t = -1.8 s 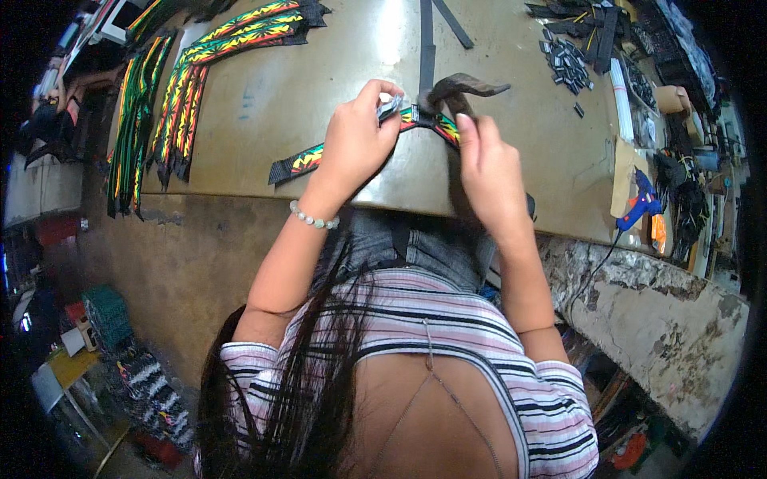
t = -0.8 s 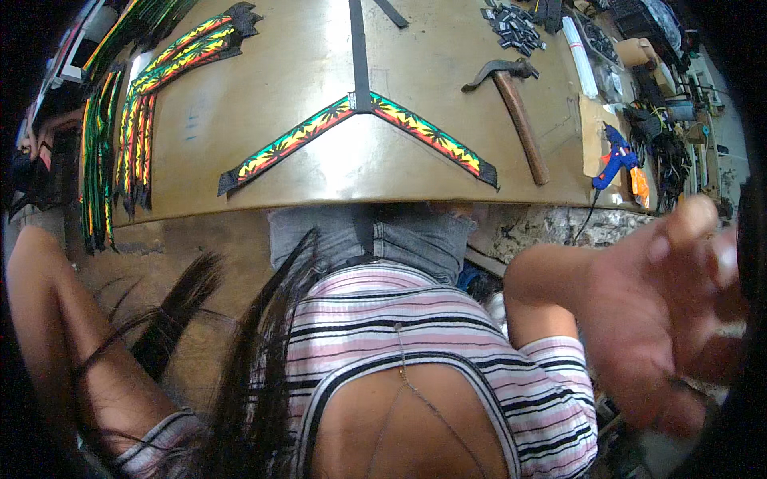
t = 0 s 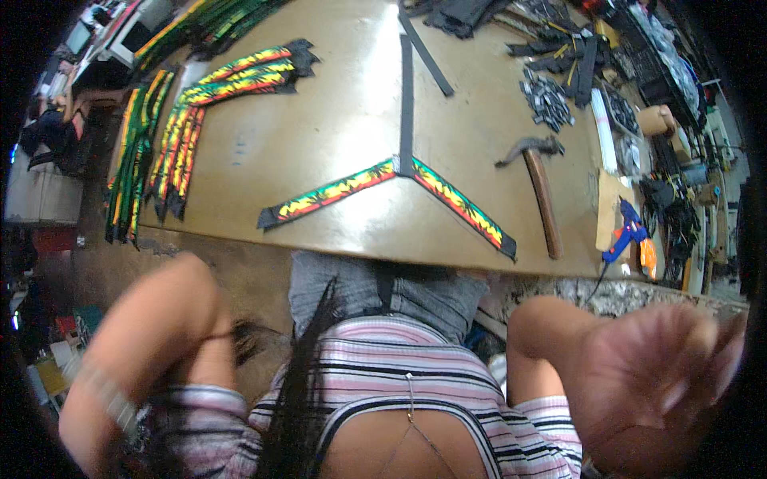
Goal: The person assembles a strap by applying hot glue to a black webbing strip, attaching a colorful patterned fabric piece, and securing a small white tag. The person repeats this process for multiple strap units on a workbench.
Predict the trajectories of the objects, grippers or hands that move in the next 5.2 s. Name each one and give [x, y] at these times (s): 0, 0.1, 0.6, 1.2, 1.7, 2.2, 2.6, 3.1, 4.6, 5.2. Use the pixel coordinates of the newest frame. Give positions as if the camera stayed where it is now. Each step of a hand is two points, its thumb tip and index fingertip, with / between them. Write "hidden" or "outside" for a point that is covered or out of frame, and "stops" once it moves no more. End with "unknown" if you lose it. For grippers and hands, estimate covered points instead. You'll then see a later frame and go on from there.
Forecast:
blue hot glue gun: [628, 230] [628, 230] [628, 230] [628, 230] [628, 230] [628, 230] [628, 230] [628, 230] [478, 157] [469, 186]
leaf-patterned V strap with attached black webbing: [405, 165] [405, 165] [407, 135] [418, 178] [417, 177] [414, 177] stops
bunch of small white tags: hidden hidden [366, 169] [371, 176] [376, 179] [381, 182] [386, 165] [396, 176] [383, 200] [383, 197]
right hand: [650, 404]/[683, 403] [637, 393]/[673, 393] [416, 208]/[386, 202] [414, 154]/[406, 161] [406, 157]/[408, 157] [407, 160]/[403, 147] [441, 156]/[417, 115] [421, 199]/[414, 183] [468, 166]/[487, 156] [461, 199]/[486, 179]

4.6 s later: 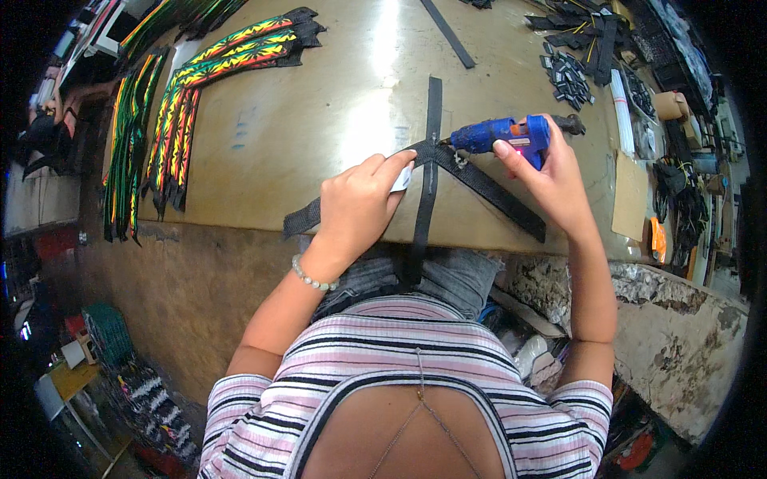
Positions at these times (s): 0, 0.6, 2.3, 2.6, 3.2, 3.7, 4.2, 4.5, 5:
blue hot glue gun: [506, 137] [497, 167] [641, 213] stops
bunch of small white tags: [401, 178] [402, 175] [380, 169] [391, 173] [400, 179] [398, 190] [404, 142] [396, 135] [392, 177]
small white tag: hidden hidden [465, 164] [479, 155] [479, 189] [469, 190] [447, 152] stops
left hand: [407, 173]/[410, 158] [407, 172]/[410, 157] [431, 170]/[425, 160] [442, 173]/[437, 163] [448, 192]/[445, 185] [435, 195]/[428, 194] [424, 151]/[395, 156] [424, 143]/[396, 138] [406, 182]/[404, 168]
right hand: [494, 144]/[512, 134] [487, 180]/[511, 158] [458, 181]/[468, 177] [444, 193]/[452, 166] [468, 196]/[462, 179] [460, 196]/[451, 184] [437, 152]/[450, 163] stops

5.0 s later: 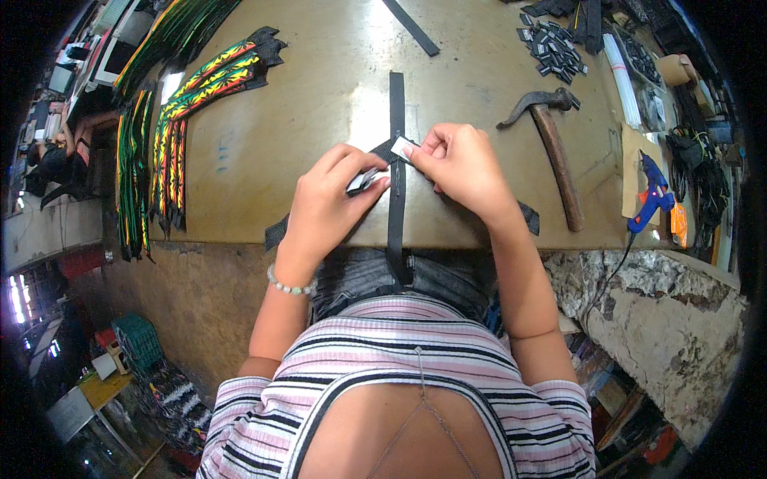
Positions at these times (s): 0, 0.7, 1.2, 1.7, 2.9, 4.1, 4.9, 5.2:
leaf-patterned V strap with attached black webbing: [397, 147] [397, 146] [400, 151] [395, 164] [386, 168] outside hidden hidden
black webbing strip: [409, 25] [409, 25] [409, 25] [409, 25] [409, 25] [409, 25] [362, 56] [411, 120]
bunch of small white tags: [364, 181] [368, 144] [383, 154] [397, 174] [377, 168] hidden [333, 182] [359, 222]
small white tag: [403, 147] [398, 164] [398, 164] [398, 164] [398, 164] hidden hidden hidden
left hand: [379, 184]/[375, 171] [391, 155]/[376, 145] [396, 154]/[382, 142] [394, 174]/[402, 150] [389, 168]/[373, 162] [348, 207]/[359, 195] [366, 178]/[368, 179] [383, 226]/[371, 224]
right hand: [406, 151]/[427, 160] [417, 162]/[431, 153] [414, 113]/[404, 109] [536, 101]/[556, 81] [560, 168]/[577, 165] outside [378, 167]/[369, 180] [393, 147]/[393, 150]

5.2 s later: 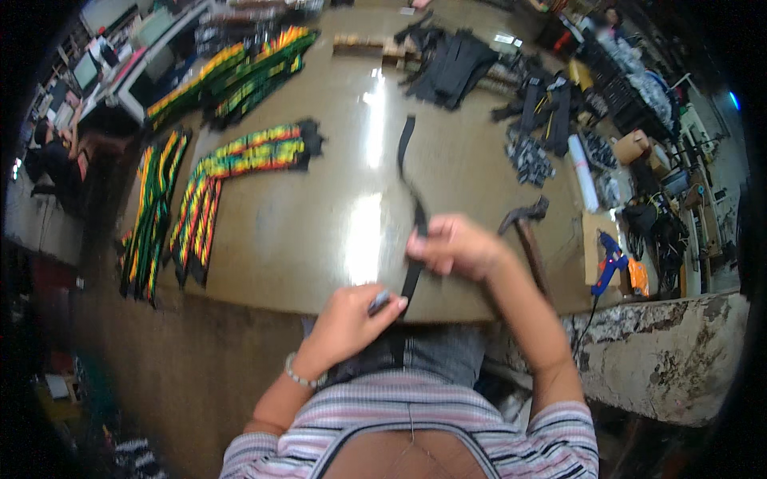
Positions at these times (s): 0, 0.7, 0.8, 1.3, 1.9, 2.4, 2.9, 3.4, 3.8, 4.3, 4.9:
blue hot glue gun: [610, 260] [610, 260] [610, 260] [616, 255] [461, 218] [455, 204] [526, 187] [616, 254] stops
black webbing strip: [419, 222] [405, 211] [403, 207] [403, 213] [404, 213] [403, 212] [403, 205] [403, 205] [403, 205] [403, 205] [403, 214]
leaf-patterned V-shaped fabric piece: hidden hidden hidden hidden hidden hidden hidden [203, 169] [198, 110] [433, 193] [427, 202]
bunch of small white tags: [379, 302] [383, 312] [380, 311] [381, 316] [383, 318] [384, 321] [386, 317] [192, 192] [165, 176] [375, 280] [381, 330]
left hand: [400, 305]/[388, 304] [396, 311]/[393, 303] [394, 310]/[392, 303] [394, 324]/[394, 309] [397, 324]/[395, 311] [395, 325]/[394, 313] [400, 328]/[398, 302] [209, 187]/[192, 186] [197, 157]/[173, 145] [398, 276]/[396, 248] [386, 327]/[395, 317]
right hand: [413, 242]/[410, 245] [398, 129]/[409, 115] [408, 129]/[425, 111] [607, 252]/[624, 255] [456, 230]/[471, 207] [451, 215]/[465, 194] [526, 210]/[534, 190] [613, 265]/[618, 272] [622, 219]/[633, 197] [444, 206]/[446, 189] [434, 208]/[435, 194]

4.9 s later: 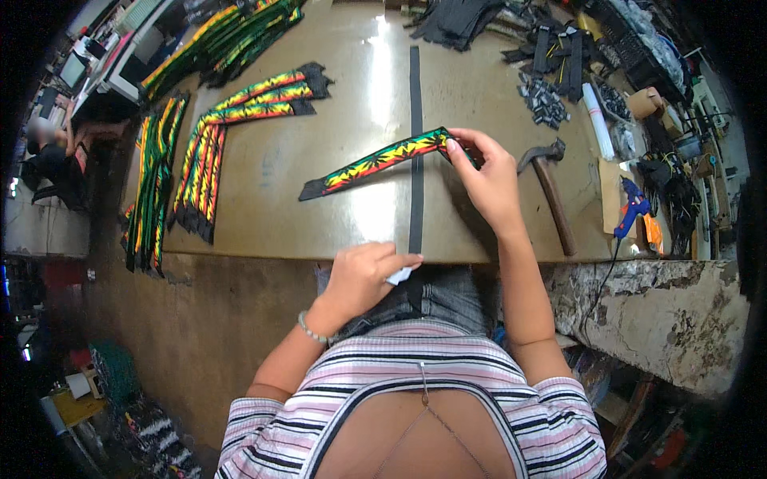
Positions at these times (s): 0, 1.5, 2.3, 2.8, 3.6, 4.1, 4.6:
leaf-patterned V-shaped fabric piece: [442, 138] [411, 160] stops
bunch of small white tags: [399, 274] [381, 185] [376, 184] stops
pack of white glue sticks: [598, 121] [598, 121] [585, 113] [579, 109] [590, 134] stops
left hand: [404, 271]/[413, 260] [386, 182]/[397, 162] stops
right hand: [450, 143]/[450, 130] [493, 169]/[489, 148] [596, 151]/[595, 151] [594, 125]/[591, 115] [594, 134]/[590, 126] [592, 136]/[585, 124] [598, 139]/[596, 142]

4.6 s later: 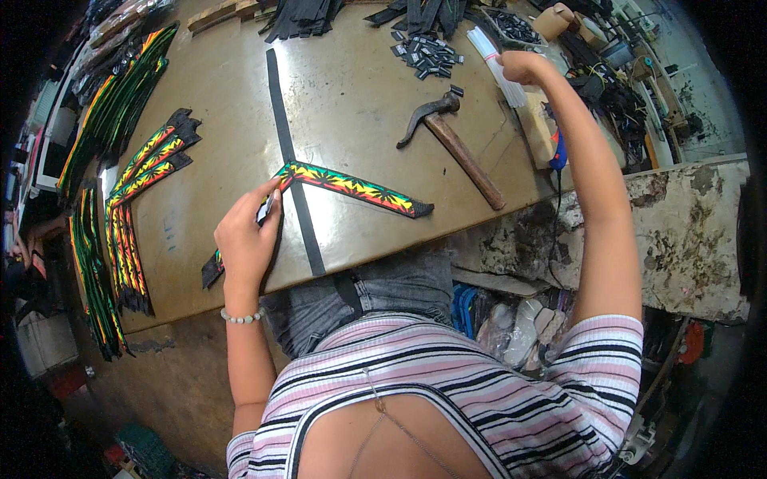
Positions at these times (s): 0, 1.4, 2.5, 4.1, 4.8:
blue hot glue gun: [560, 148] [560, 148] [560, 148] [308, 161] [574, 132]
leaf-patterned V-shaped fabric piece: [291, 169] [288, 169] [288, 170] [297, 169] [303, 181]
bunch of small white tags: [264, 210] [261, 212] [258, 215] [280, 207] [285, 224]
translucent glue stick: hidden [560, 116] [613, 154] [263, 119] [612, 177]
left hand: [276, 197]/[275, 182] [274, 196]/[272, 184] [273, 198]/[270, 186] [285, 199]/[283, 183] [292, 216]/[288, 199]
right hand: [508, 71]/[507, 75] [561, 85]/[541, 104] [582, 125]/[578, 132] [340, 164]/[357, 134] [569, 123]/[573, 133]

